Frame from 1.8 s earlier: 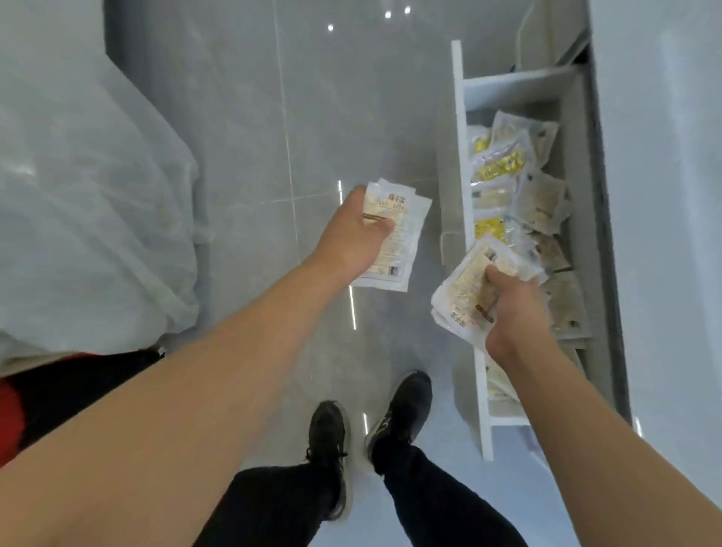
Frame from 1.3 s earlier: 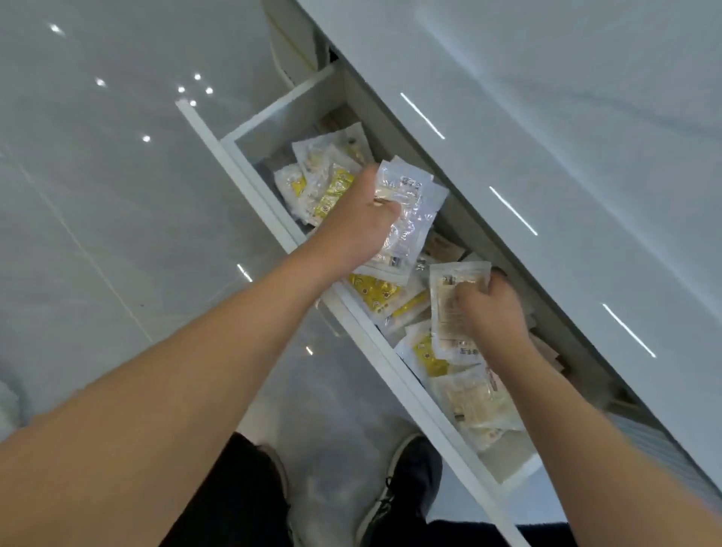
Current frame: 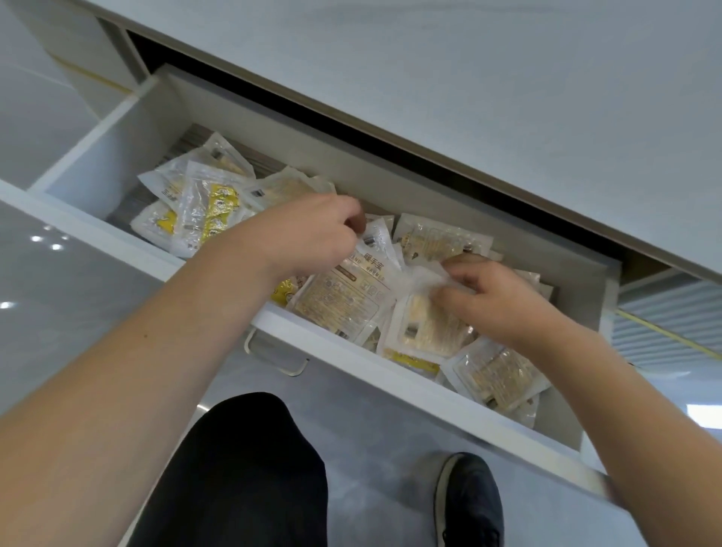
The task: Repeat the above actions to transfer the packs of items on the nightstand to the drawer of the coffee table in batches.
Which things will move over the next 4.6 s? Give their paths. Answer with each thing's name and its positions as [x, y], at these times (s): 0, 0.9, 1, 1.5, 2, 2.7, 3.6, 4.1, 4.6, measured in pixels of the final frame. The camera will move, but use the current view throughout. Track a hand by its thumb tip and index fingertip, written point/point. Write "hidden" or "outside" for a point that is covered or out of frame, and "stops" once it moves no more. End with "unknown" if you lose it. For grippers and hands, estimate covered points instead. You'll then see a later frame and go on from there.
bunch of white packets with beige print: [347, 291] [521, 368] [521, 368] hidden hidden hidden hidden hidden hidden
left hand: [344, 228]/[365, 222] outside outside outside unknown
right hand: [433, 286]/[426, 278] outside outside outside unknown

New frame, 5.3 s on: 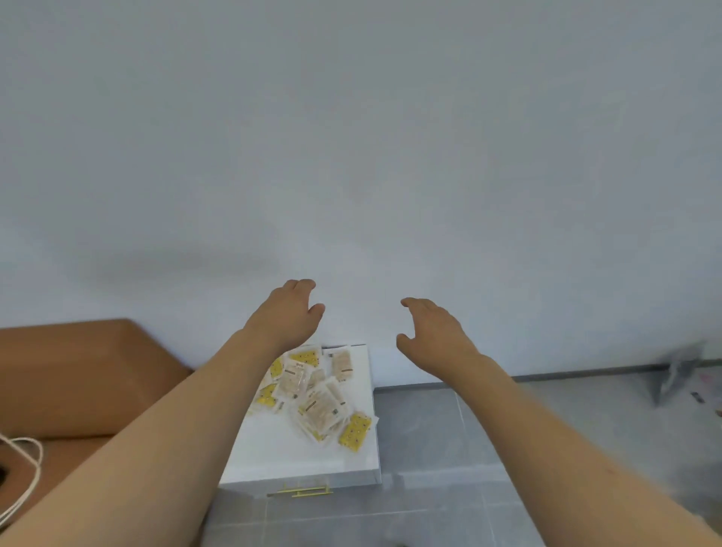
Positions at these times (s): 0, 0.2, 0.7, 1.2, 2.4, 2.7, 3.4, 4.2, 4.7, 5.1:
bunch of yellow patterned packets: hidden hidden [257, 359] [261, 370] [270, 368] [272, 368] [271, 325] [408, 325] [701, 541] outside
bunch of white packets with beige print: [323, 407] [323, 407] [323, 407] [317, 410] [324, 413] [323, 407] [338, 358] [488, 399] outside outside
left hand: [318, 300]/[311, 279] [290, 316]/[290, 299] [265, 372]/[264, 361] [273, 375]/[249, 365] [282, 376]/[264, 366] [279, 370]/[267, 367] [276, 321]/[269, 318] [413, 314]/[415, 309] [716, 532]/[713, 511] outside
right hand: [403, 333]/[405, 298] [349, 340]/[356, 314] [312, 388]/[324, 373] [311, 401]/[327, 389] [327, 394]/[330, 391] [326, 389]/[324, 382] [353, 357]/[347, 353] [505, 393]/[502, 388] outside outside

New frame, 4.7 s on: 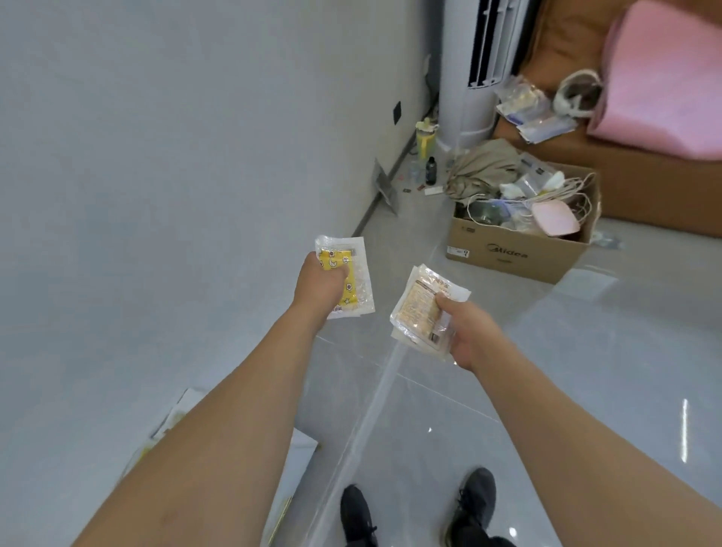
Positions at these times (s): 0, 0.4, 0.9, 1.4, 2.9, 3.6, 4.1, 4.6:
bunch of yellow patterned packets: [343, 277] [514, 232] [672, 195] outside outside hidden hidden hidden
bunch of white packets with beige print: [426, 311] [598, 299] outside outside outside hidden hidden hidden
left hand: [342, 267]/[338, 257] [515, 223]/[509, 215] [675, 190]/[675, 181] outside outside unknown
right hand: [433, 300]/[429, 298] [606, 291]/[594, 289] outside outside outside unknown

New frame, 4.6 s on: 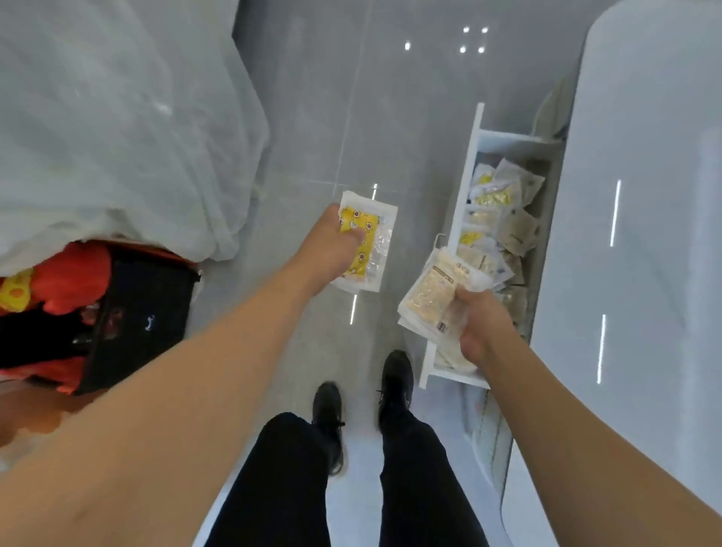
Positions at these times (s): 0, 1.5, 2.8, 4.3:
bunch of yellow patterned packets: [363, 241] [514, 263] hidden hidden
bunch of white packets with beige print: [440, 295] [492, 311] [483, 324] hidden
left hand: [357, 227]/[359, 213] [513, 257]/[533, 260] [511, 329]/[519, 337] unknown
right hand: [456, 291]/[449, 281] [513, 311]/[519, 315] [491, 344]/[515, 349] unknown

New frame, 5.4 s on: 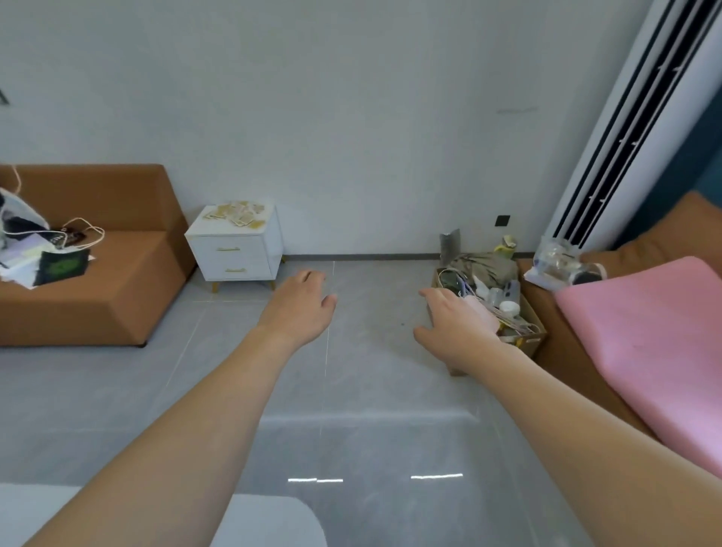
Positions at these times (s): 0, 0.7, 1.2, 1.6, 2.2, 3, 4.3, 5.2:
bunch of white packets with beige print: hidden hidden hidden hidden [219, 155] [235, 210] [219, 222] [223, 211]
bunch of yellow patterned packets: hidden [256, 223] [256, 223] [256, 223] [256, 223] [258, 225] [238, 215] [234, 213]
left hand: [330, 291]/[319, 276] [322, 160]/[317, 155] [279, 126]/[275, 122] [235, 120]/[234, 117] [218, 146]/[219, 144] [233, 211]/[235, 202] [213, 219]/[219, 216] [221, 210]/[220, 206]
right hand: [419, 319]/[422, 281] [362, 169]/[366, 155] [314, 136]/[318, 128] [264, 127]/[271, 120] [243, 152]/[250, 151] [255, 223]/[269, 227] [239, 215]/[241, 215] [235, 214]/[236, 212]

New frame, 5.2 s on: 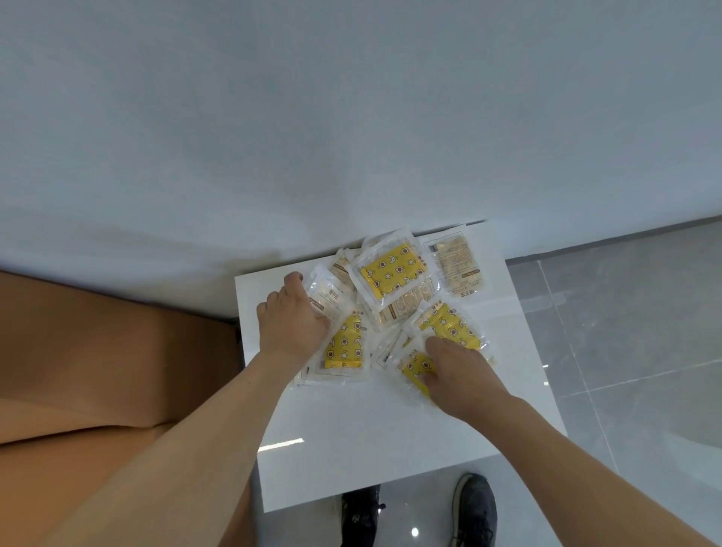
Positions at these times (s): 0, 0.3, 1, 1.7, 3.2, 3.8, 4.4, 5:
bunch of yellow patterned packets: [422, 369] [461, 354] hidden hidden hidden hidden hidden hidden
left hand: [324, 313]/[304, 289] [326, 294]/[323, 284] unknown
right hand: [422, 366]/[429, 361] [460, 355]/[470, 348] unknown

